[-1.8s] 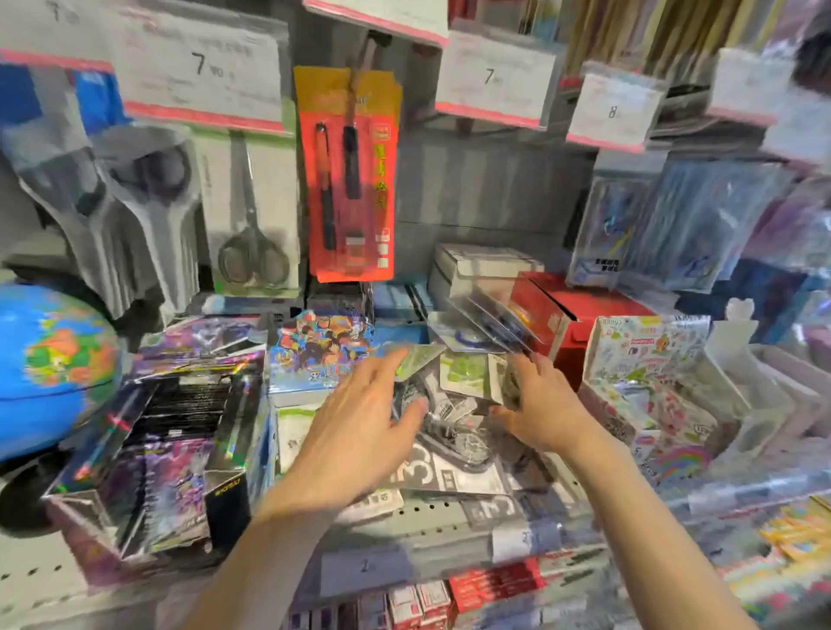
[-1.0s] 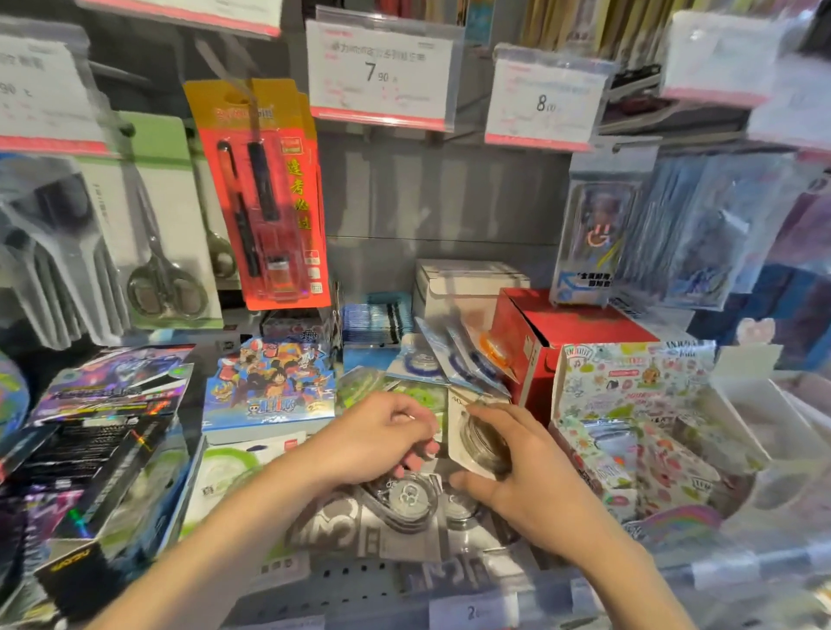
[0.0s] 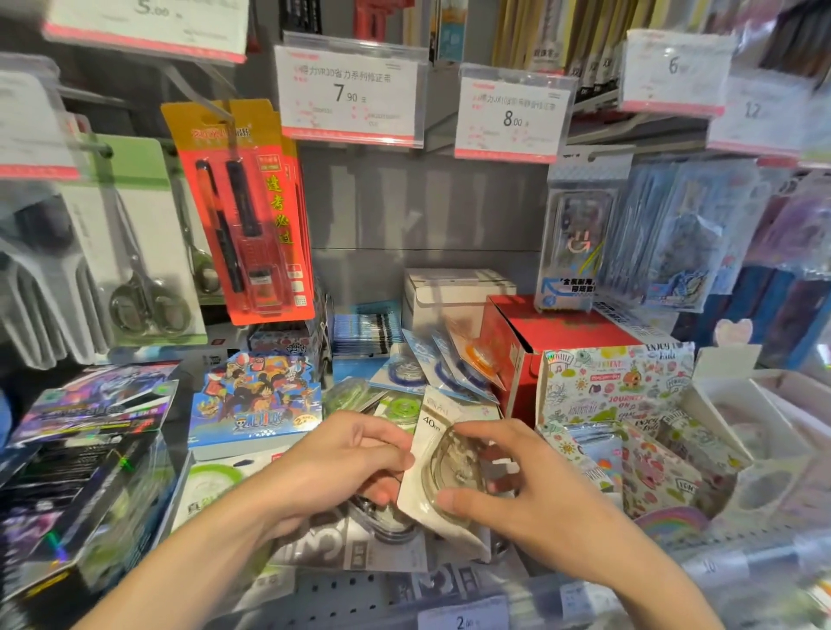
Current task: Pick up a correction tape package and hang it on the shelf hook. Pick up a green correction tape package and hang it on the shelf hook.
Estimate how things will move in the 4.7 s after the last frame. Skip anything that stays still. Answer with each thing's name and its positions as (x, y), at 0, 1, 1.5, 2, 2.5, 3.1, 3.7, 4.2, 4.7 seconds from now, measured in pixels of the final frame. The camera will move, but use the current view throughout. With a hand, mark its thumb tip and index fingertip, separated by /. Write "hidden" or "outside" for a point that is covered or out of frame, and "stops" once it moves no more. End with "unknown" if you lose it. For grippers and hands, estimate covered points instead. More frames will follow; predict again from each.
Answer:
beige 40m correction tape package: (449, 473) (419, 316) (477, 266) (537, 248) (543, 215) (508, 198) (462, 202) (454, 202) (435, 205)
8.00 price tag in clear holder: (512, 117) (512, 117) (512, 117) (521, 117) (552, 61) (548, 65) (546, 67) (548, 80) (525, 104)
left hand: (408, 463)/(418, 460) (324, 307)/(331, 281) (395, 184)/(418, 119) (467, 144)/(471, 82) (498, 46)/(479, 54) (494, 46)/(481, 53) (490, 45)/(478, 53) (486, 69)/(481, 62) (436, 205)/(456, 138)
right hand: (442, 503)/(454, 424) (405, 377)/(427, 286) (455, 342)/(474, 251) (504, 322)/(523, 230) (507, 304)/(527, 206) (475, 280)/(492, 186) (443, 269)/(455, 200) (439, 276)/(454, 205) (421, 399)/(436, 333)

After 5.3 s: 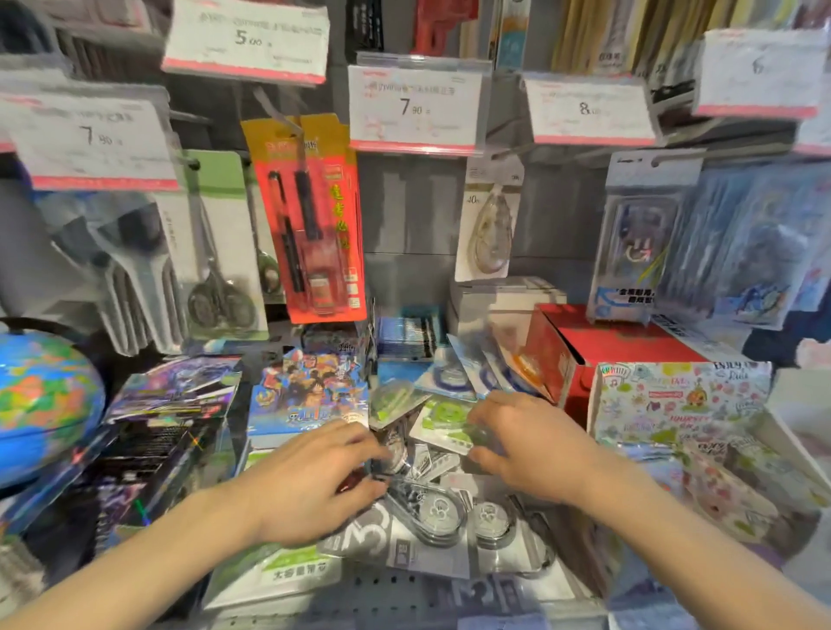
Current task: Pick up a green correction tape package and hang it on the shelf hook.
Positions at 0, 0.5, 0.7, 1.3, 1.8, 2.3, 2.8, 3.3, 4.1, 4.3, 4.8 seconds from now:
green correction tape package: (447, 423) (447, 418) (448, 407) (458, 442) (408, 419) (437, 337) (476, 323) (541, 286) (542, 218) (532, 220) (502, 216)
8.00 price tag in clear holder: (591, 110) (591, 110) (591, 110) (591, 110) (591, 110) (591, 110) (591, 110) (591, 110) (616, 74) (615, 74) (617, 82)
left hand: (389, 483)/(398, 451) (380, 463)/(385, 461) (396, 419)/(397, 439) (414, 425)/(420, 434) (348, 413)/(356, 426) (397, 376)/(402, 371) (421, 334)/(424, 287) (526, 137)/(539, 66) (562, 49)/(543, 55) (562, 50)/(541, 57) (558, 58)/(542, 64)
right hand: (471, 451)/(474, 431) (476, 448)/(477, 450) (476, 433)/(475, 440) (478, 420)/(473, 418) (466, 396)/(468, 407) (417, 321)/(461, 316) (469, 315)/(510, 283) (533, 284)/(582, 252) (531, 206)/(576, 179) (524, 209)/(571, 186) (490, 205)/(537, 198)

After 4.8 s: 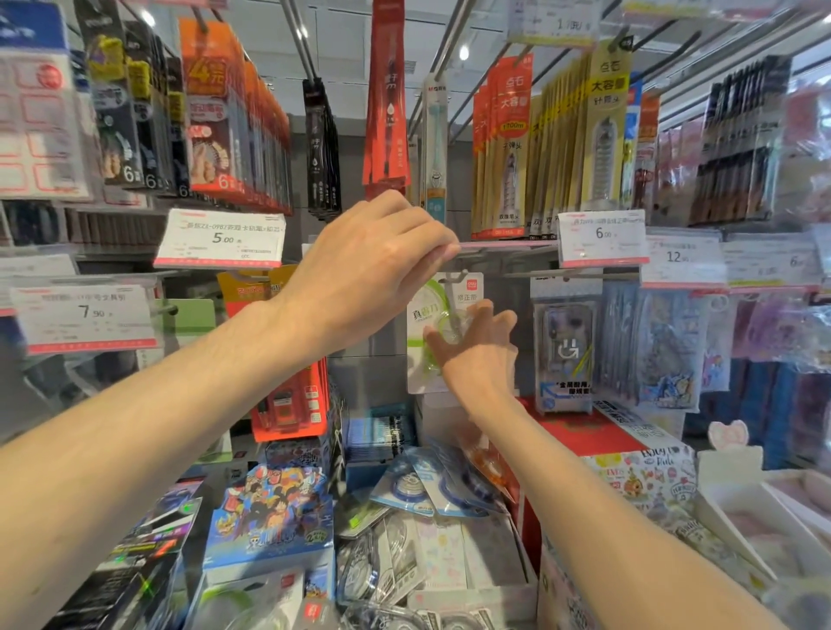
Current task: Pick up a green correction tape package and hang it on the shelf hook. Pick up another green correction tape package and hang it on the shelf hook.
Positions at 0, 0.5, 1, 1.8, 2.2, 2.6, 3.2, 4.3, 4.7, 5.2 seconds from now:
green correction tape package: (444, 331) (439, 327) (426, 338) stops
green correction tape package: (249, 603) (249, 603) (249, 603) outside outside (287, 593) (343, 524) (435, 447) (487, 399) (508, 382)
8.00 price tag in clear holder: (504, 246) (499, 252) (482, 273) stops
left hand: (449, 244)/(445, 240) (446, 258)/(442, 248) (357, 434)/(366, 394) outside/(278, 609) outside/(278, 609) (325, 591)/(331, 529) (335, 491)/(324, 447) (376, 410)/(373, 366) (398, 335)/(412, 284) (440, 298)/(447, 250)
right hand: (431, 325)/(470, 316) (419, 355)/(470, 318) (363, 531)/(398, 467) outside/(411, 595) outside/(415, 581) (376, 537)/(383, 538) (394, 499)/(387, 504) (422, 459)/(466, 369) (470, 411)/(525, 329) (487, 397)/(549, 315)

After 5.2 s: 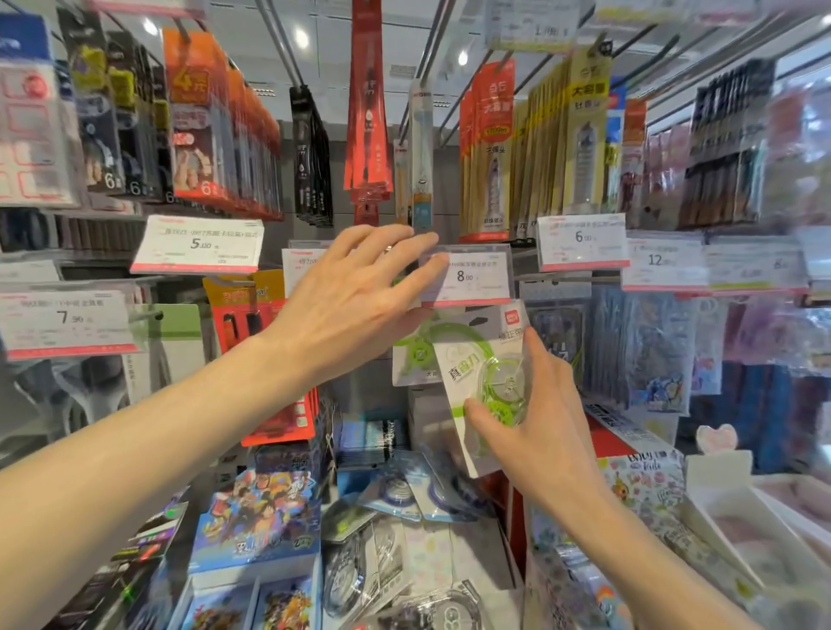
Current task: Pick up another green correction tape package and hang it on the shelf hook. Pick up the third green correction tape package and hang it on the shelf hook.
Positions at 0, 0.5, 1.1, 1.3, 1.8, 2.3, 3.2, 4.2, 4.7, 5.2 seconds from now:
green correction tape package: (486, 386) (464, 349) (444, 344) (437, 340) (426, 333) (408, 338) stops
green correction tape package: (347, 521) (347, 521) (347, 521) (347, 521) (347, 521) (347, 521) (343, 519) (362, 506) (373, 487) (382, 486)
8.00 price tag in clear holder: (467, 275) (482, 249) (484, 246) (482, 247) (481, 249) (475, 263) stops
left hand: (421, 302)/(427, 254) (433, 258)/(436, 238) (428, 249)/(435, 234) (427, 248)/(435, 235) (427, 250)/(436, 235) (427, 285)/(434, 245) (275, 620)/(288, 562) (274, 621)/(278, 573) (338, 513)/(305, 507) (304, 515)/(316, 508)
right hand: (469, 401)/(530, 319) (445, 361)/(513, 289) (423, 353)/(478, 313) (415, 349)/(480, 291) (404, 340)/(471, 297) (407, 385)/(457, 347) (372, 527)/(351, 519) (404, 485)/(401, 480) (422, 461)/(416, 459) (441, 498)/(426, 492)

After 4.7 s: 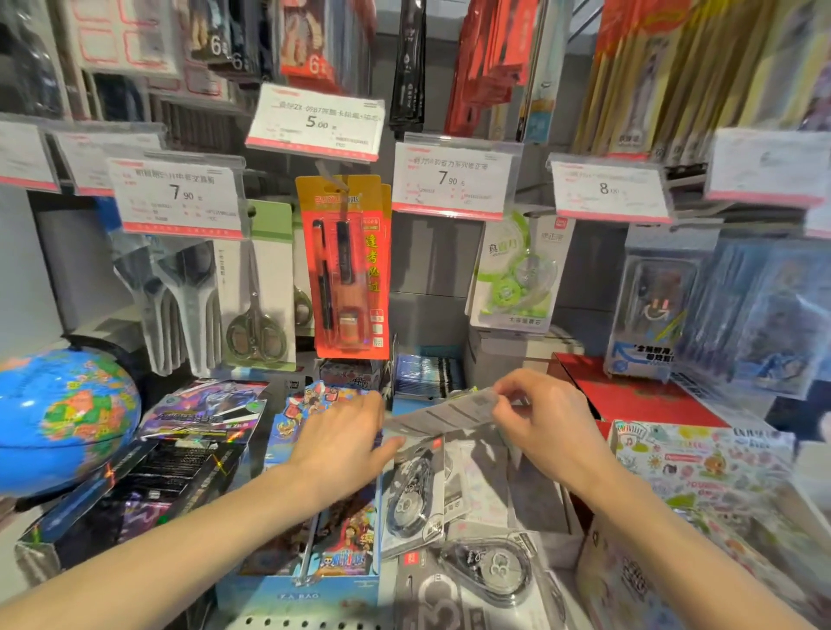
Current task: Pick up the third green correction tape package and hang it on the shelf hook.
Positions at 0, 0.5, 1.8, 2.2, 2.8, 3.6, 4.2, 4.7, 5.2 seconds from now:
green correction tape package: (441, 416) (450, 416) (488, 365) (533, 338) (570, 293) (542, 281) (523, 273) stops
8.00 price tag in clear holder: (610, 190) (610, 190) (610, 190) (609, 191) (624, 166) (629, 167) (617, 176) (591, 200) (591, 200)
left hand: (406, 434)/(375, 423) (370, 431)/(382, 426) (431, 294)/(447, 251) (538, 219)/(554, 156) (571, 156)/(555, 150) (572, 156)/(561, 150) (565, 175)/(556, 154) (474, 303)/(471, 248) (366, 556)/(368, 505)
right hand: (498, 399)/(492, 396) (518, 437)/(504, 428) (486, 358)/(519, 320) (520, 340)/(569, 315) (557, 288)/(609, 254) (531, 271)/(577, 261) (508, 268)/(559, 257) (495, 349)/(539, 314) (462, 564)/(484, 523)

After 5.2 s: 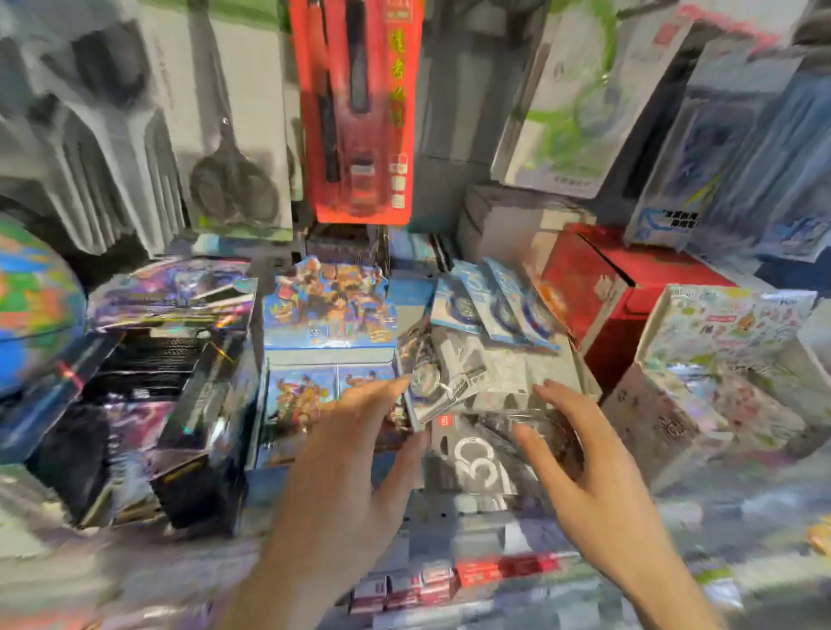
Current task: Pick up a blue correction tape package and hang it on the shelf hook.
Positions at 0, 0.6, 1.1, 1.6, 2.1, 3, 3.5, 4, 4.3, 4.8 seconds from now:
blue 30m correction tape package: (525, 305) (525, 305) (525, 305) (525, 305) (523, 306) (530, 285) (538, 253) (667, 213) (763, 186) (822, 147)
left hand: (427, 433)/(411, 383) (498, 440)/(477, 390) (579, 413)/(526, 367) (520, 312)/(502, 290) (517, 284)/(487, 295) (505, 282)/(500, 279) (513, 255)/(503, 253) (670, 151)/(651, 94) outside outside
right hand: (521, 430)/(530, 391) (581, 430)/(568, 380) (660, 407)/(627, 352) (575, 280)/(566, 266) (589, 268)/(575, 265) (577, 278)/(558, 250) (561, 299)/(543, 193) (689, 256)/(694, 135) (776, 228)/(804, 108) (827, 217)/outside

